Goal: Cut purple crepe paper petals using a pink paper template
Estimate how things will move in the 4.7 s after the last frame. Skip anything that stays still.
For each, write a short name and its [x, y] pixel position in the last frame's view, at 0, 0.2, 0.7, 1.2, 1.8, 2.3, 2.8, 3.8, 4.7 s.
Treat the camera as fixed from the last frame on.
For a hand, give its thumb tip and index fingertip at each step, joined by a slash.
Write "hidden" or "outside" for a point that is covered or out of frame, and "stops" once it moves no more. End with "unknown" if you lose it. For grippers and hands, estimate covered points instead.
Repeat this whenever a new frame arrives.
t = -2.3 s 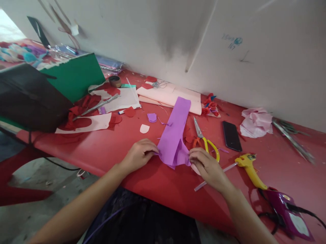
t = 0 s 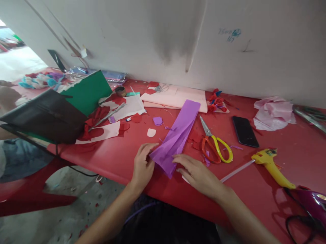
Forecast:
purple crepe paper sheet: [176, 138] [175, 139] [170, 141] [181, 123] [182, 27] [161, 124] [160, 160] [152, 179] [148, 135]
larger pink paper template: [185, 179] [183, 175] [186, 152] hidden hidden hidden hidden hidden [177, 134]
left hand: [151, 156]/[159, 146] [152, 152]/[155, 143] [149, 150]/[154, 149] [155, 130]/[156, 124] outside/[102, 6] [121, 22]/[121, 29] [139, 109]/[140, 102] [120, 203]/[134, 195] [124, 131]/[123, 128]
right hand: [181, 168]/[172, 164] [181, 163]/[171, 161] [184, 142]/[176, 143] [204, 91]/[198, 87] unknown

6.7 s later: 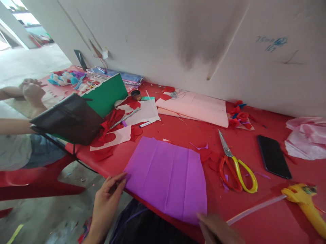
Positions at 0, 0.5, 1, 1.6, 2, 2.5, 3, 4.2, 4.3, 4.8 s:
purple crepe paper sheet: [167, 179] [164, 187] [165, 191] [165, 193] [160, 187] [165, 183] [171, 188] [165, 192] [165, 192] [163, 192]
larger pink paper template: hidden hidden hidden [200, 195] [209, 196] [218, 193] [216, 190] hidden hidden hidden
left hand: [128, 180]/[127, 174] [124, 184]/[123, 180] [132, 168]/[133, 160] [150, 152]/[148, 145] [146, 150]/[145, 146] [140, 147]/[138, 141] [141, 144]/[141, 146] [129, 208]/[139, 214] [130, 213]/[136, 214] [192, 206]/[197, 182]

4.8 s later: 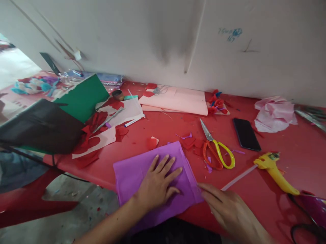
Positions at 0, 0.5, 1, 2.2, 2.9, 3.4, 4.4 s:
purple crepe paper sheet: [153, 184] [157, 189] [158, 185] [149, 192] [150, 194] [156, 183] [156, 174]
larger pink paper template: hidden hidden [188, 213] hidden hidden [193, 186] [191, 229]
cut purple paper petal: [170, 146] [170, 146] [170, 146] [170, 146] [168, 139] [156, 125] [156, 125]
red paper petal: [151, 144] [151, 144] [150, 141] [139, 125] [138, 129] stops
left hand: [180, 191]/[183, 168] [163, 161]/[171, 155] [149, 139]/[149, 139] [141, 127]/[139, 119] [163, 138]/[168, 134] [149, 163]/[158, 145] [139, 166]/[144, 153]
right hand: [215, 202]/[195, 196] [196, 197]/[181, 195] [181, 193]/[174, 195] [187, 199]/[173, 197] [181, 205]/[169, 200] [188, 167]/[182, 165] [179, 194]/[177, 182]

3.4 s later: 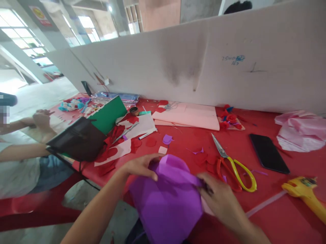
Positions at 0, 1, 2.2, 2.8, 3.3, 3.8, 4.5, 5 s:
purple crepe paper sheet: [167, 198] [167, 189] [166, 193] [166, 190] [164, 198] [164, 178] [165, 172] [165, 169]
larger pink paper template: [206, 205] outside outside outside [209, 243] [204, 214] [192, 202] [188, 201]
left hand: [160, 175]/[168, 158] [151, 178]/[156, 166] [152, 180]/[156, 165] [184, 199]/[185, 176] [131, 206]/[150, 199] [141, 170]/[136, 184] [143, 165]/[140, 164] [153, 169]/[155, 158]
right hand: [200, 183]/[193, 181] [191, 214]/[188, 200] [189, 229]/outside [201, 230]/[198, 209] [217, 228]/[186, 212] [192, 194]/[180, 185] [185, 177]/[186, 165] [181, 177]/[180, 169]

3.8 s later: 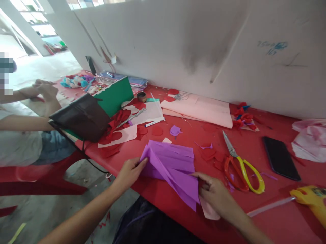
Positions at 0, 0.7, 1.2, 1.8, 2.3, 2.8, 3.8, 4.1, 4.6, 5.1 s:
purple crepe paper sheet: [171, 169] [171, 164] [172, 161] [173, 165] [169, 167] [172, 167] [171, 175] [162, 183] [167, 186] [172, 171]
larger pink paper template: [209, 209] [196, 196] [193, 194] [197, 202] [199, 205] hidden hidden hidden hidden [192, 209]
left hand: [148, 159]/[141, 171] [149, 153]/[145, 152] [160, 159]/[163, 148] [169, 165]/[168, 150] [145, 158]/[149, 149] [146, 163]/[144, 166] [143, 183]/[155, 171] [138, 190]/[146, 185] [149, 187]/[160, 186] [158, 166]/[156, 161]
right hand: [198, 189]/[186, 178] [192, 171]/[193, 160] [188, 170]/[186, 162] [189, 176]/[188, 170] [190, 178]/[189, 170] [165, 197]/[162, 183] [178, 210]/[173, 195] [190, 215]/[175, 198] [193, 209]/[180, 199] [189, 182]/[190, 169]

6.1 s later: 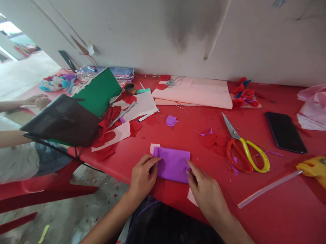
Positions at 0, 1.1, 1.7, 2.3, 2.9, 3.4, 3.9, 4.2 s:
purple crepe paper sheet: [172, 165] [172, 163] [169, 163] [161, 156] [177, 159] [175, 157] [175, 157] [177, 159]
larger pink paper template: [193, 197] [191, 196] [203, 193] [174, 164] [179, 168] [188, 168] [187, 170] [179, 164]
left hand: [155, 164]/[162, 160] [161, 160]/[161, 143] [187, 176]/[187, 155] [172, 164]/[170, 155] [175, 166]/[181, 160] [182, 165]/[188, 161] [182, 167]/[191, 165] [173, 161]/[179, 159]
right hand: [190, 171]/[186, 161] [185, 177]/[182, 163] [190, 169]/[189, 162] [177, 151]/[176, 148] [194, 166]/[187, 158] [197, 161]/[186, 158] [192, 164]/[188, 160] [192, 168]/[187, 160]

